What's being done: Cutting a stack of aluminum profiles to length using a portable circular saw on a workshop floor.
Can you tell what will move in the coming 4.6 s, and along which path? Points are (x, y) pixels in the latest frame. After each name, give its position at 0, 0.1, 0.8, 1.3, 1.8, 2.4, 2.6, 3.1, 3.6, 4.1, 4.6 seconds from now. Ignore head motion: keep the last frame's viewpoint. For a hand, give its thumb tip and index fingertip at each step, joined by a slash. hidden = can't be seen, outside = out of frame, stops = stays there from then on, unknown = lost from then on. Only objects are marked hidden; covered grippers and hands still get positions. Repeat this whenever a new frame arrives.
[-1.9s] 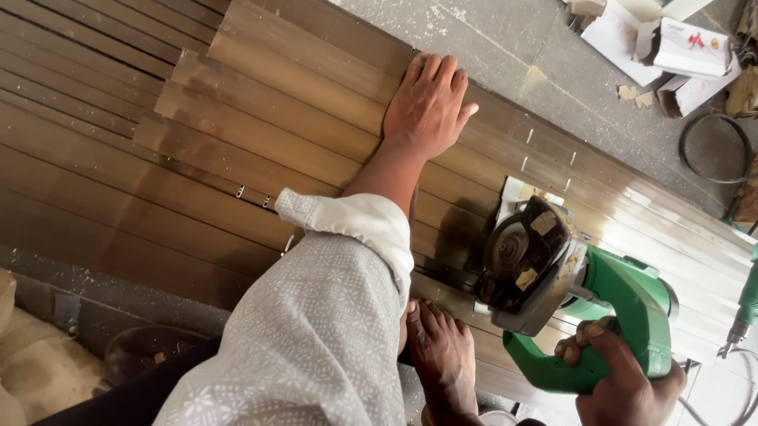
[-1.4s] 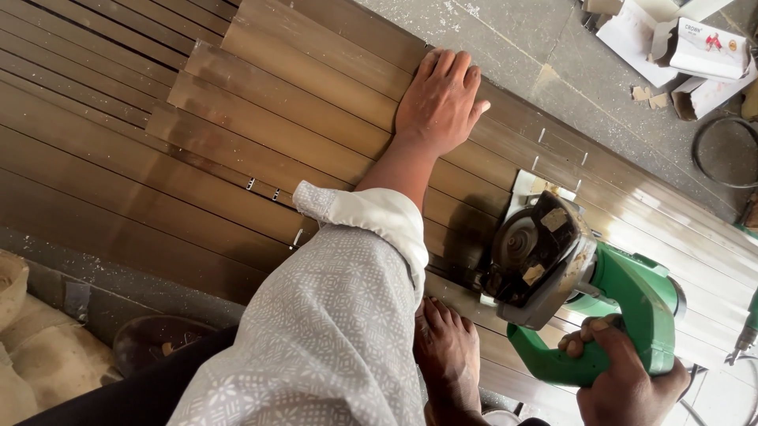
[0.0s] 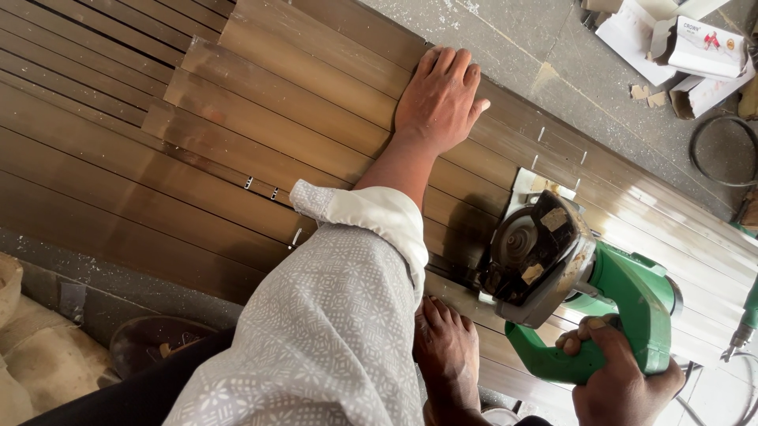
green portable circular saw: (582, 283) (583, 282) (576, 265) (558, 259) (551, 261) (552, 262) (552, 261) (555, 259) (572, 234) stops
left hand: (487, 100)/(467, 66) (488, 100)/(469, 66) (461, 164)/(473, 78) (439, 177)/(465, 89) stops
right hand: (599, 326)/(600, 315) (601, 332)/(601, 321) (604, 291)/(603, 285) (575, 289)/(572, 286) (566, 292)/(565, 286) (567, 292)/(566, 287) (567, 291)/(566, 286) (576, 291)/(577, 284) (601, 261)/(603, 260) (594, 261)/(592, 261) (602, 266)/(603, 258)

